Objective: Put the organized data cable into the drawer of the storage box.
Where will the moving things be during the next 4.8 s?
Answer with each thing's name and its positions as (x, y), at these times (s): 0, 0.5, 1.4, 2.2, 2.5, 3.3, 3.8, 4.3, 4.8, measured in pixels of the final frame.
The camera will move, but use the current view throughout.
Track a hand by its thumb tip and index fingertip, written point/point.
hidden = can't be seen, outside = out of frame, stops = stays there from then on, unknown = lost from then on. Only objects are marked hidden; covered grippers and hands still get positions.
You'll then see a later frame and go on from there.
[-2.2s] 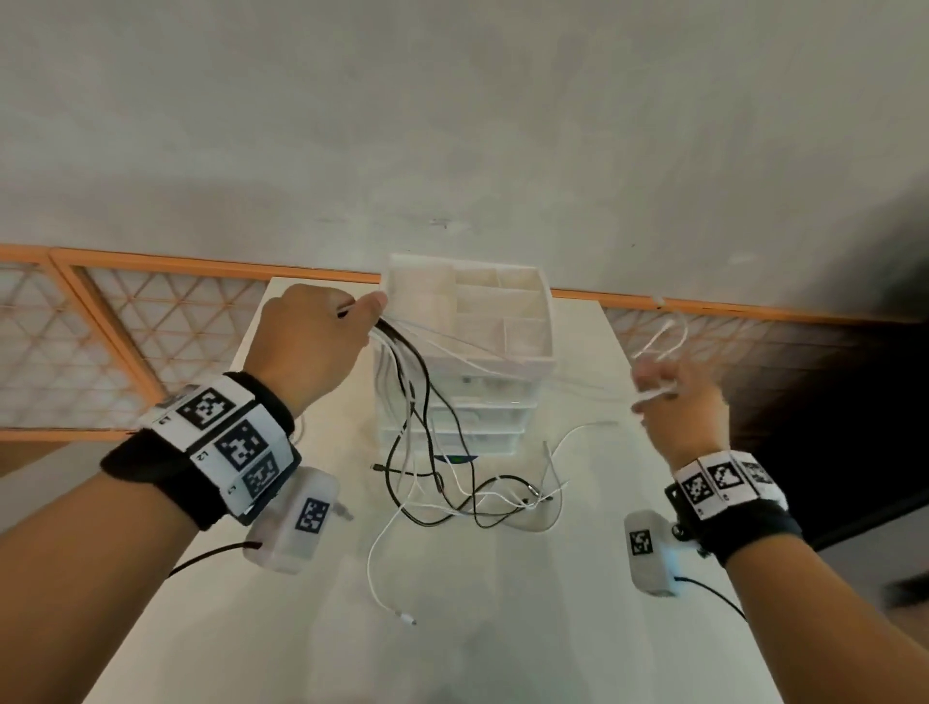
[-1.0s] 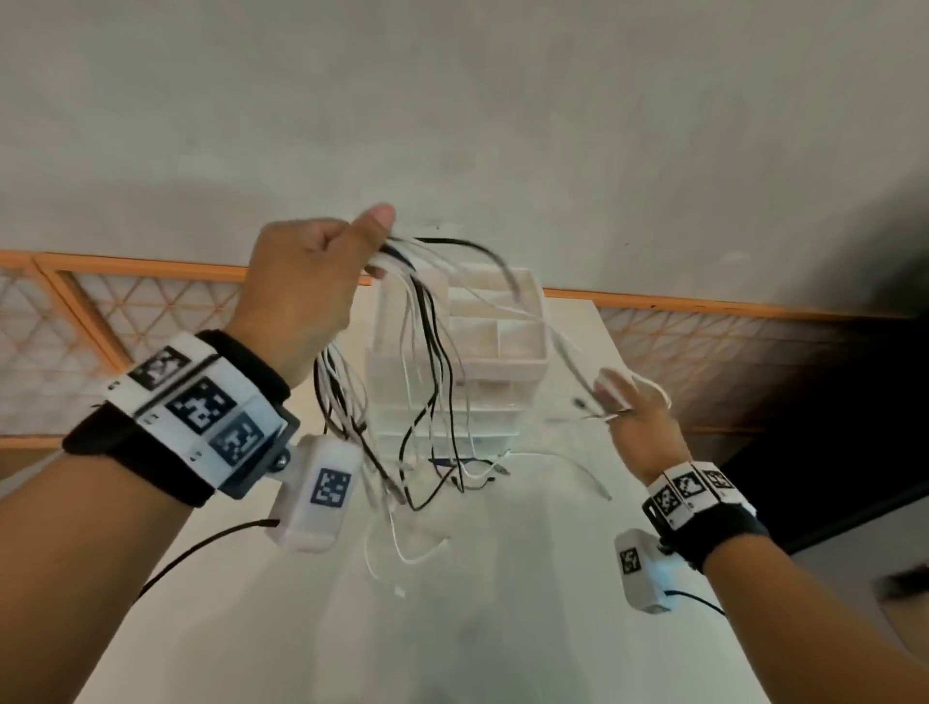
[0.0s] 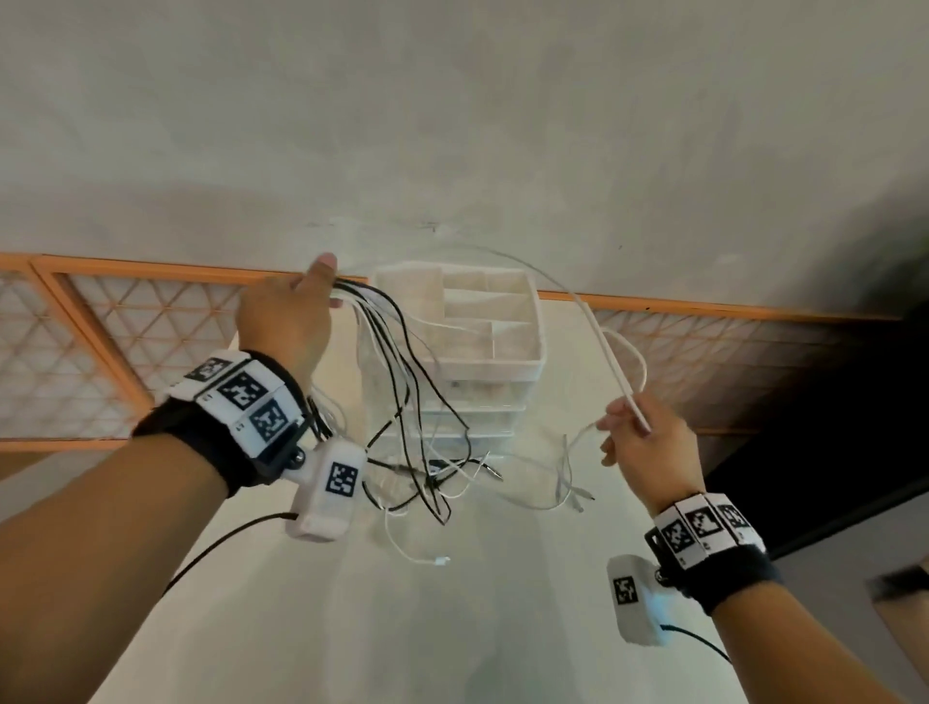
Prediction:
bundle of black and white data cables: (399, 370) (406, 370) (464, 349) (492, 379) (497, 358) (493, 432) (512, 458) (495, 456) (488, 442)
left hand: (328, 242)/(340, 298) (358, 239)/(332, 304) (440, 283)/(407, 340) (448, 333)/(420, 389) (444, 334)/(409, 391) (439, 398)/(393, 447) (465, 419)/(429, 456) (435, 415)/(402, 456) (434, 480)/(392, 491)
right hand: (622, 419)/(609, 418) (616, 435)/(603, 459) (523, 408)/(550, 426) (604, 405)/(597, 406) (618, 361)/(599, 358) (583, 459)/(564, 440) (573, 443)/(556, 418) (545, 493)/(546, 455) (532, 436)/(544, 459)

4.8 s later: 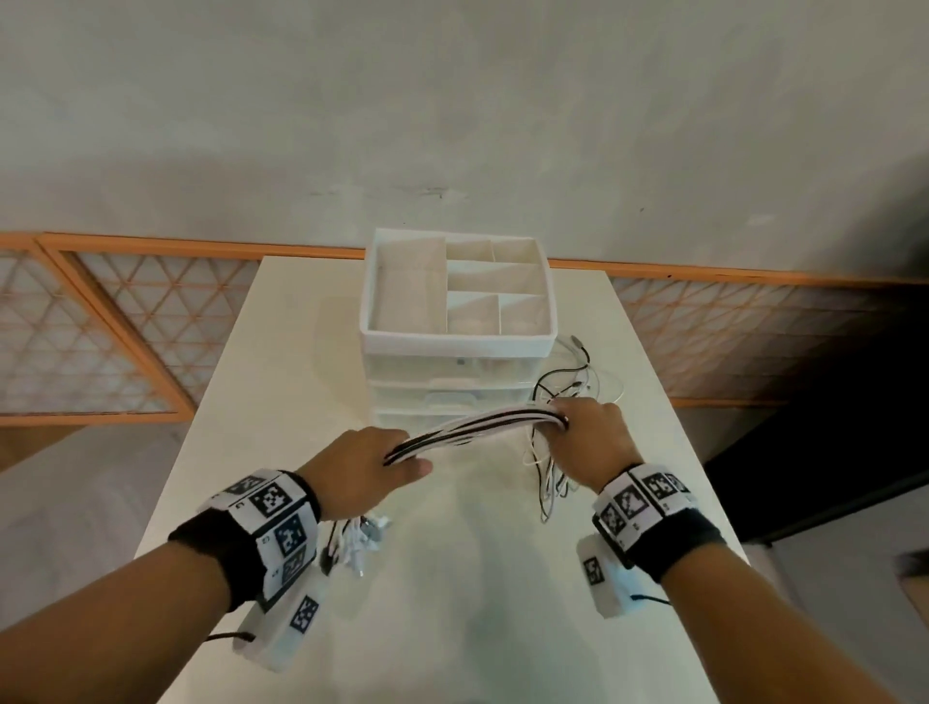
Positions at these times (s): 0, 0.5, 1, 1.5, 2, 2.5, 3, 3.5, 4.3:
bundle of black and white data cables: (493, 422) (494, 494) (449, 494) (357, 589) (372, 574) (399, 572) (421, 556) (420, 520) (409, 530)
left hand: (436, 462)/(393, 473) (386, 432)/(348, 464) (376, 460)/(333, 491) (305, 603)/(277, 640) (299, 514)/(339, 555) (382, 518)/(387, 536) (337, 520)/(331, 522) (295, 489)/(294, 497) (379, 503)/(377, 510)
right hand: (541, 415)/(554, 438) (512, 532)/(522, 497) (420, 551)/(452, 412) (322, 606)/(313, 540) (351, 585)/(343, 534) (361, 561)/(353, 492) (431, 600)/(459, 601) (481, 530)/(484, 540) (353, 574)/(361, 456)

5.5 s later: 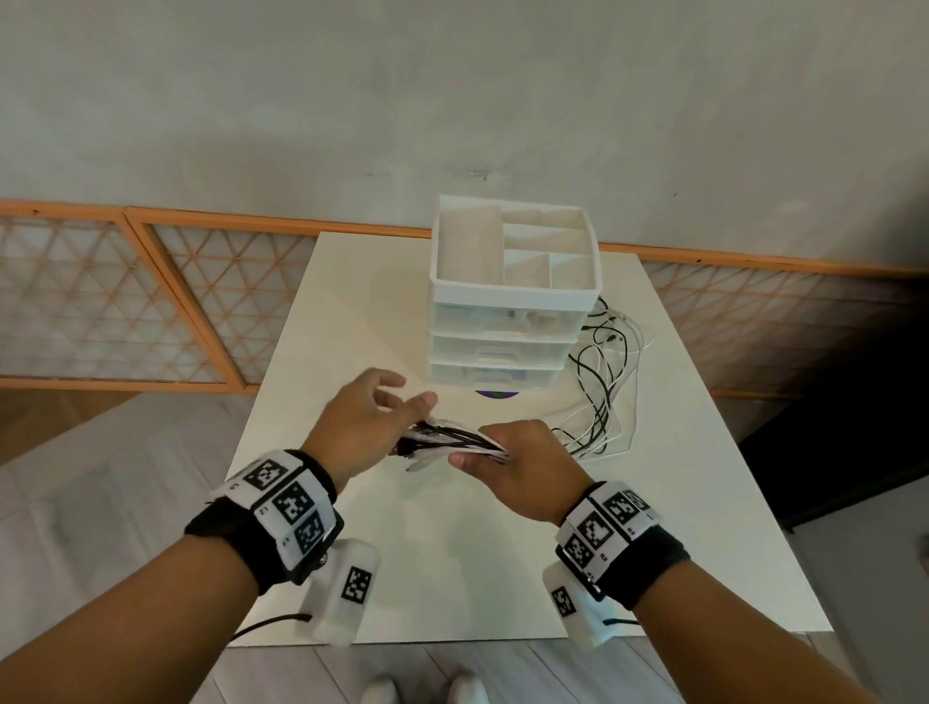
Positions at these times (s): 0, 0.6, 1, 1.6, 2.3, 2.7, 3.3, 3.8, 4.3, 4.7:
bundle of black and white data cables: (476, 441) (497, 422) (488, 363) (456, 399) (465, 409) (465, 412) (442, 420) (465, 438) (450, 392) (451, 388)
left hand: (433, 390)/(415, 388) (474, 377)/(441, 446) (423, 317)/(430, 368) (481, 334)/(466, 384) (487, 405)/(488, 416) (503, 382)/(493, 410) (497, 372)/(463, 390) (516, 443)/(465, 449) (480, 396)/(460, 411) (511, 344)/(494, 391)
right hand: (452, 453)/(490, 473) (475, 433)/(474, 426) (537, 391)/(512, 398) (467, 424)/(445, 398) (501, 370)/(445, 338) (496, 374)/(458, 315) (481, 443)/(492, 433) (510, 415)/(530, 428) (528, 386)/(540, 405) (493, 365)/(482, 349)

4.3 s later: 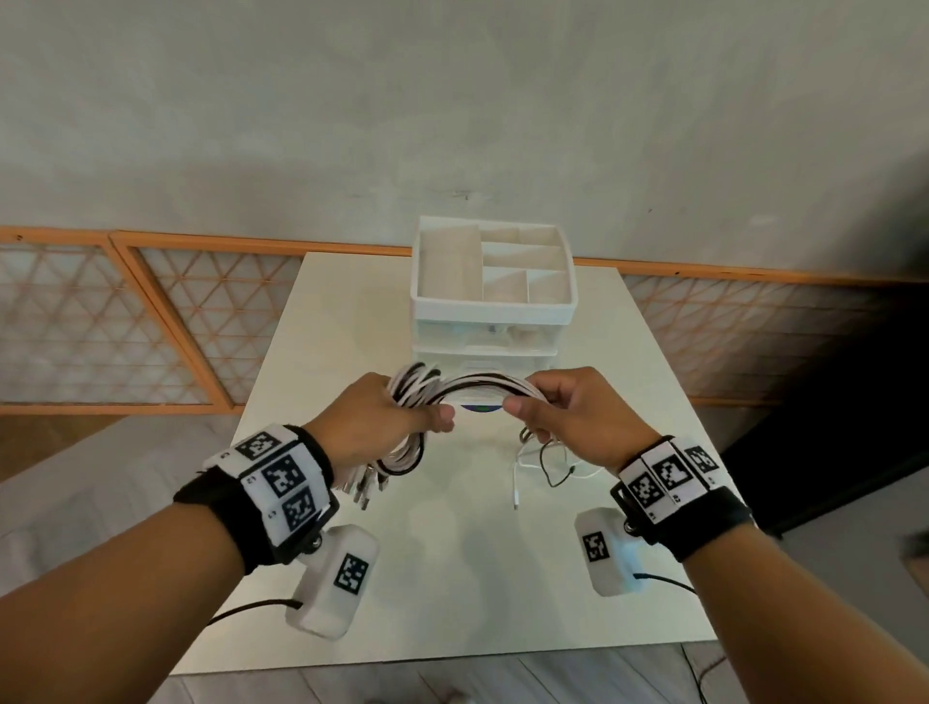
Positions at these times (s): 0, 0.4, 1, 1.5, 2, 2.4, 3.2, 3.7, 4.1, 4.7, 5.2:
bundle of black and white data cables: (428, 406) (427, 402) (415, 379) (409, 363) (360, 300) (377, 327) (419, 328) (453, 422) (461, 409) (434, 385) (415, 377)
left hand: (458, 409)/(439, 425) (482, 358)/(470, 404) (446, 328)/(441, 355) (438, 325)/(442, 333) (379, 243)/(378, 253) (389, 268)/(392, 279) (445, 278)/(448, 288) (496, 412)/(461, 442) (476, 442)/(476, 430) (485, 337)/(472, 372) (460, 356)/(452, 359)
right hand: (503, 399)/(517, 416) (469, 379)/(458, 364) (433, 427)/(421, 375) (462, 433)/(485, 456) (586, 348)/(578, 336) (569, 433)/(580, 431) (432, 417)/(445, 359) (493, 425)/(495, 425) (485, 403)/(484, 389) (466, 387)/(455, 363) (450, 408)/(433, 375)

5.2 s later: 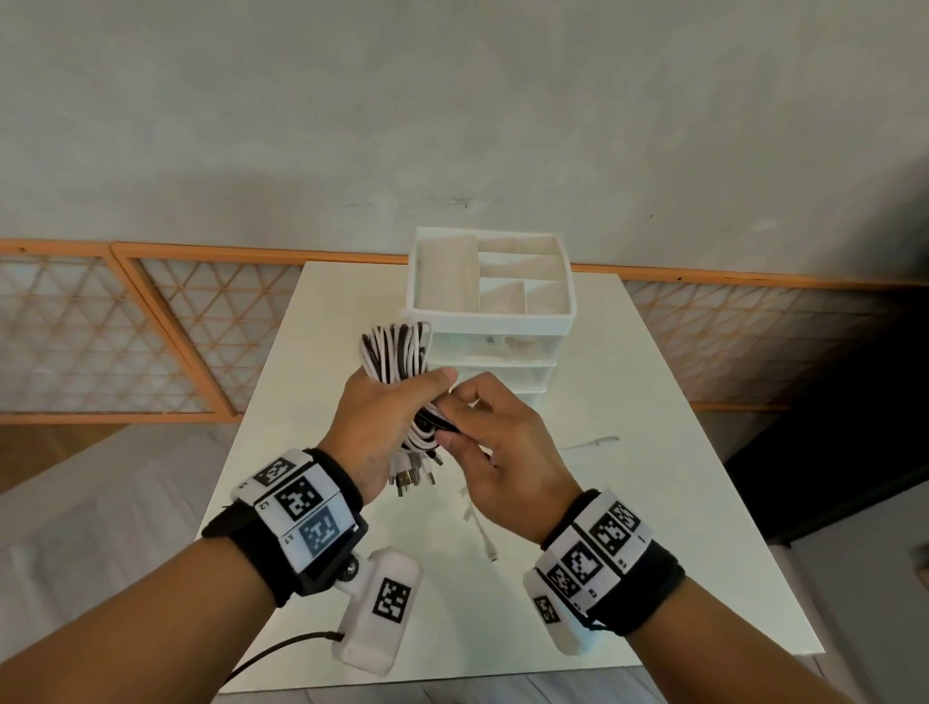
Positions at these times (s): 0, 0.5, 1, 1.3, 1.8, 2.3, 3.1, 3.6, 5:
bundle of black and white data cables: (406, 395) (439, 432) (404, 393) (397, 392) (419, 420) (413, 393) (403, 379) (425, 413) (439, 444)
left hand: (453, 373)/(445, 376) (454, 445)/(456, 424) (449, 357)/(438, 375) (442, 363)/(436, 374) (454, 407)/(445, 387) (456, 368)/(448, 359) (430, 377)/(433, 383) (443, 436)/(435, 429) (446, 487)/(472, 448)
right hand: (443, 427)/(425, 392) (474, 402)/(430, 338) (441, 392)/(440, 425) (435, 408)/(424, 396) (472, 378)/(463, 387) (453, 398)/(435, 359) (465, 488)/(437, 455) (440, 490)/(445, 475) (429, 518)/(439, 434)

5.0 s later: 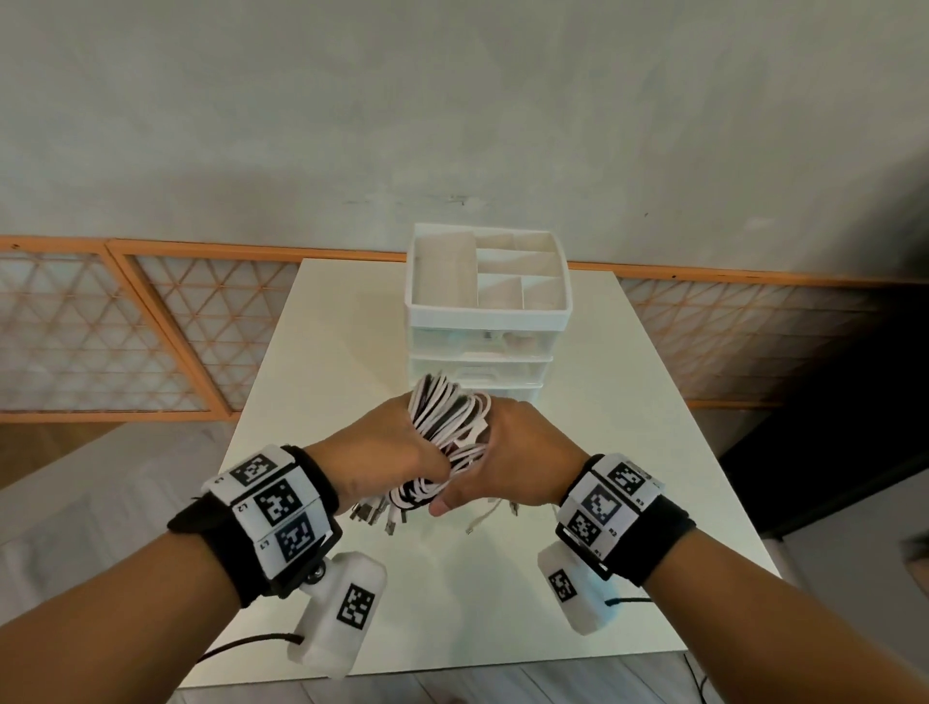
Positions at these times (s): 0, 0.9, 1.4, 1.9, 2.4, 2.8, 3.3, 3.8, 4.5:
bundle of black and white data cables: (438, 435) (419, 444) (429, 445) (389, 418) (424, 422) (433, 432) (408, 405) (406, 399) (394, 399)
left hand: (446, 477)/(471, 439) (458, 446)/(475, 431) (461, 466)/(473, 444) (421, 415)/(428, 407) (462, 432)/(456, 415) (466, 460)/(454, 438) (444, 398)/(437, 381) (455, 357)/(454, 358) (434, 386)/(432, 375)
right hand: (429, 508)/(439, 426) (437, 463)/(435, 382) (447, 435)/(478, 416) (470, 443)/(488, 399) (465, 429)/(466, 424) (477, 399)/(464, 329) (468, 370)/(455, 383) (446, 407)/(425, 370) (448, 438)/(421, 405)

